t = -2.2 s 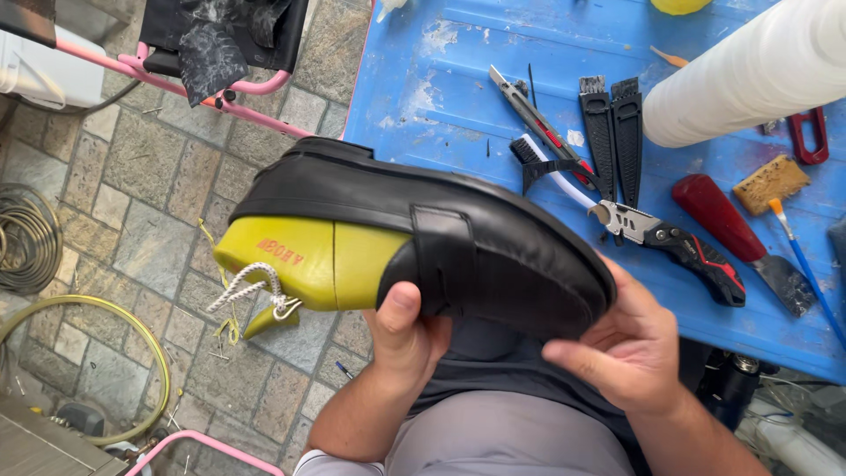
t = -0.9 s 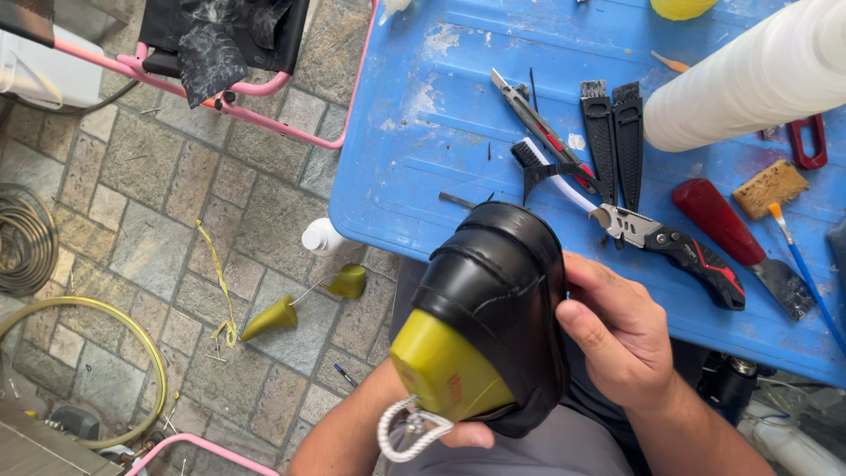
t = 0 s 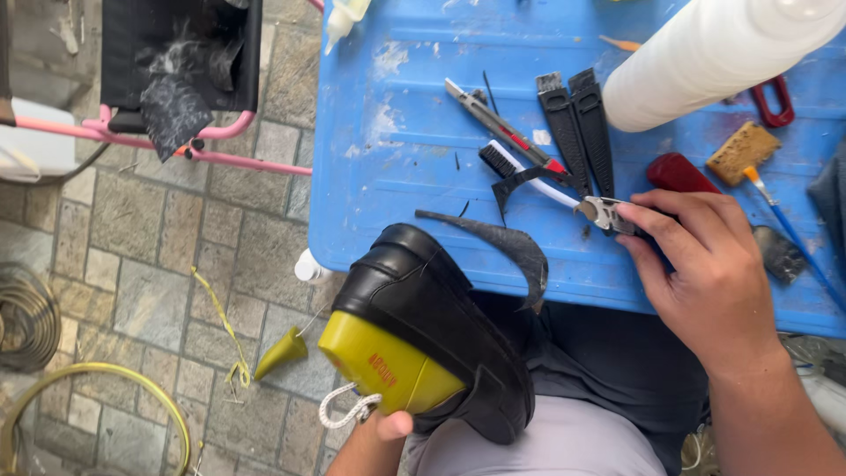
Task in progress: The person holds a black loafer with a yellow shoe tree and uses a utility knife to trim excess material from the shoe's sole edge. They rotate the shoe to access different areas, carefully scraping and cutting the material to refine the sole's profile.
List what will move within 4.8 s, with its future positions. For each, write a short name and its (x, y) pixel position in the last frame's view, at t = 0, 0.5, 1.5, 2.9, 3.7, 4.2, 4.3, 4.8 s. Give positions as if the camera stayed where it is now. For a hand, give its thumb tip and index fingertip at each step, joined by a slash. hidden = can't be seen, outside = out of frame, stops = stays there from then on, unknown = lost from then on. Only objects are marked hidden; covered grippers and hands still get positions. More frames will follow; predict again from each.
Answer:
black loafer with yellow shoe tree: (430, 337) (430, 327) (424, 333) (419, 299) (411, 275) (413, 265) stops
slim gray and red snap-off knife: (506, 130) (514, 131) (534, 215) (515, 273) (485, 228) (492, 214) stops
black and red folding knife with silver head: (637, 225) (683, 214) stops
left hand: (429, 423)/(439, 290) (391, 394)/(390, 247) (338, 323)/(416, 255) (383, 264)/(429, 273) (366, 252)/(421, 239) (371, 248)/(428, 228) stops
right hand: (627, 236)/(630, 202) (554, 183)/(551, 161) (549, 228)/(542, 216) (518, 286)/(512, 264) (460, 229)/(457, 195) (464, 218)/(457, 179) stops

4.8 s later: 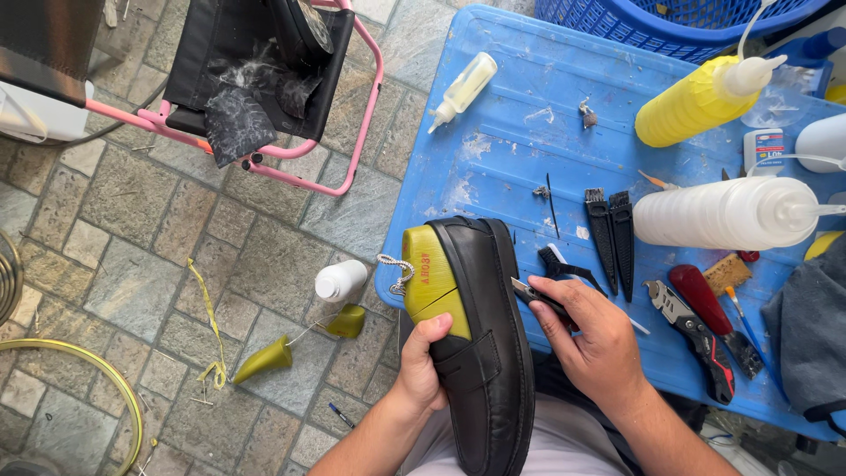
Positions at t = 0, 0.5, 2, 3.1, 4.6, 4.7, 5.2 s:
black loafer with yellow shoe tree: (475, 336) (475, 334) (476, 335) (476, 335) (477, 340) (474, 340) (488, 363)
slim gray and red snap-off knife: (547, 304) (546, 300) (546, 293) (543, 281) (544, 261) (547, 261) (588, 337)
left hand: (443, 317)/(483, 302) (443, 317)/(483, 301) (445, 318)/(483, 302) (446, 320)/(481, 299) (447, 327)/(484, 306) (442, 329)/(485, 308) (454, 387)/(492, 328)
right hand: (532, 307)/(533, 277) (531, 303)/(530, 274) (533, 295)/(530, 268) (531, 285)/(527, 258) (530, 263)/(526, 239) (534, 265)/(529, 242) (576, 347)/(574, 319)

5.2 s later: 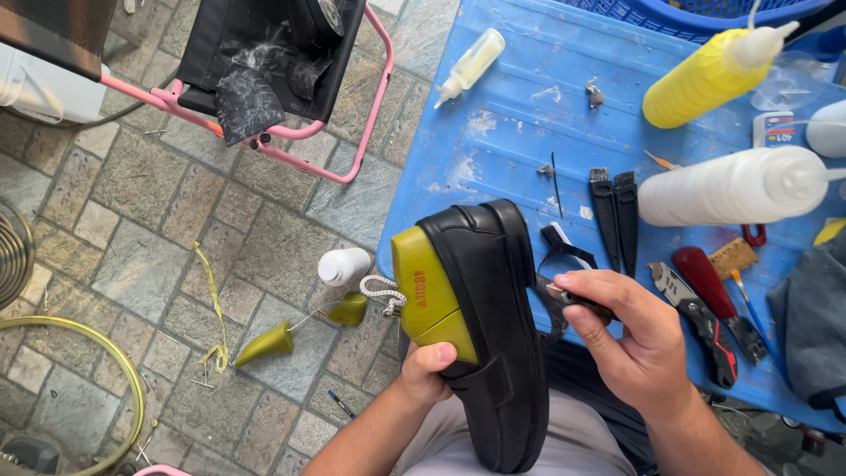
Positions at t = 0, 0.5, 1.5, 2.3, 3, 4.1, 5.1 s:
black loafer with yellow shoe tree: (482, 331) (494, 344) (501, 345) (503, 346) (509, 347) (513, 348) (518, 352)
slim gray and red snap-off knife: (582, 300) (592, 327) (592, 330) (596, 325) (599, 318) (606, 307) (621, 297)
left hand: (447, 350)/(488, 298) (470, 388)/(498, 317) (477, 394)/(503, 327) (478, 397)/(505, 329) (486, 397)/(512, 327) (495, 409)/(520, 333) (503, 419)/(534, 349)
right hand: (569, 311)/(567, 282) (573, 330)/(573, 298) (579, 334)/(580, 303) (581, 328)/(586, 299) (587, 320)/(590, 291) (593, 307)/(601, 279) (606, 298)/(617, 271)

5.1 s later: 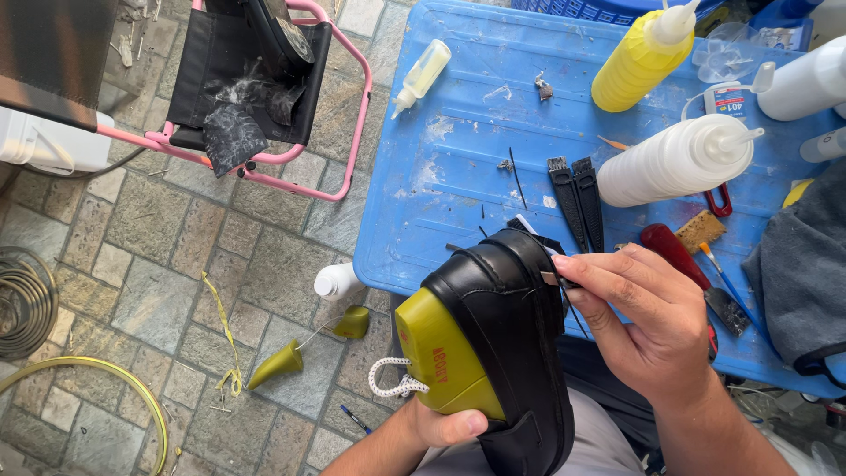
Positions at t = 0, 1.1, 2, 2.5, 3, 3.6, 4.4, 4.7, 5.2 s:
black loafer with yellow shoe tree: (494, 352) (495, 357) (500, 352) (503, 354) (507, 356) (513, 357) (503, 340) (494, 334) (491, 336)
slim gray and red snap-off knife: (571, 284) (574, 280) (595, 318) (599, 317) (601, 313) (604, 311) (589, 312) (579, 328) (571, 326)
left hand: (479, 419)/(513, 348) (486, 429)/(518, 367) (471, 409)/(504, 315) (478, 412)/(504, 321) (483, 416)/(509, 331) (488, 422)/(521, 342) (479, 388)/(488, 309) (485, 392)/(474, 287) (483, 391)/(474, 291)
right hand: (560, 288)/(563, 258) (566, 285)/(567, 256) (585, 321)/(589, 287) (592, 323)/(593, 288) (596, 319)/(595, 284) (606, 322)/(597, 285) (590, 317)/(584, 285) (582, 334)/(574, 304) (568, 330)/(561, 299)

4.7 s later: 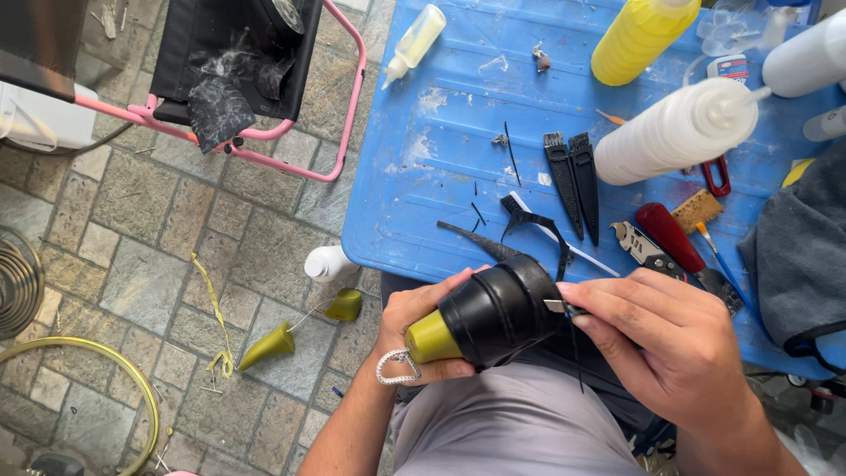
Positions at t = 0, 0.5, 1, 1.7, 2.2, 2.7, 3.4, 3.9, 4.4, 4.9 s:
black loafer with yellow shoe tree: (489, 317) (486, 319) (486, 318) (489, 321) (490, 322) (493, 323) (460, 304) (459, 236) (437, 306) (451, 333)
slim gray and red snap-off knife: (575, 311) (567, 308) (565, 306) (564, 303) (563, 301) (563, 300) (603, 294) (563, 239) (522, 279) (526, 306)
left hand: (478, 375)/(470, 270) (477, 373)/(470, 274) (478, 377)/(471, 278) (480, 379)/(473, 280) (481, 380)/(474, 281) (481, 381)/(472, 282) (444, 361)/(415, 264) (427, 299)/(418, 187) (421, 345)/(386, 292) (425, 371)/(398, 337)
right hand: (578, 316)/(571, 286) (564, 313)/(558, 281) (565, 314)/(554, 279) (565, 310)/(555, 278) (568, 308)/(555, 277) (570, 309)/(554, 279) (591, 293)/(595, 256) (555, 242)/(554, 210) (523, 286)/(506, 263) (531, 311)/(514, 288)

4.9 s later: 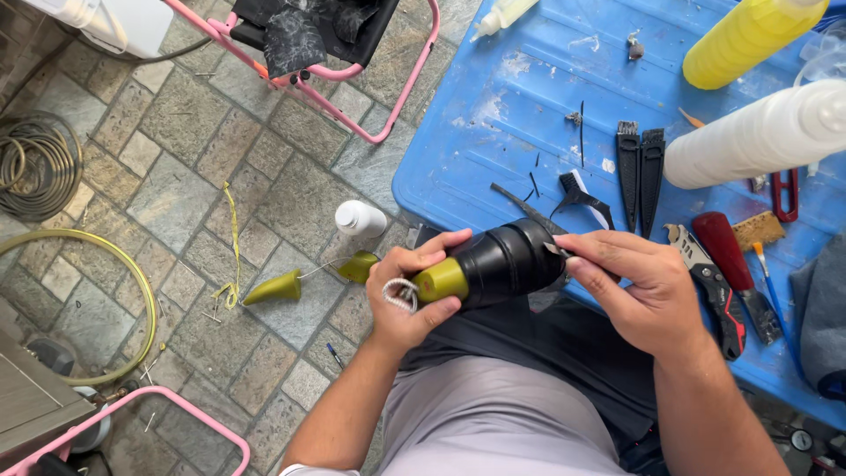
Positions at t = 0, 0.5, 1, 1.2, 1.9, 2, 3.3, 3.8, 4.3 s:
slim gray and red snap-off knife: (571, 258) (553, 264) (545, 274) (544, 274) (545, 269) stops
left hand: (457, 297)/(438, 259) (440, 290)/(451, 248) (502, 312)/(474, 230) (503, 309)/(473, 233) (504, 307)/(474, 236) (505, 309)/(473, 238) (509, 316)/(479, 247) (508, 320)/(477, 248) (509, 323)/(481, 254)
right hand: (574, 265)/(564, 238) (555, 275)/(547, 249) (545, 286)/(538, 257) (547, 285)/(538, 256) (544, 281)/(535, 250) stops

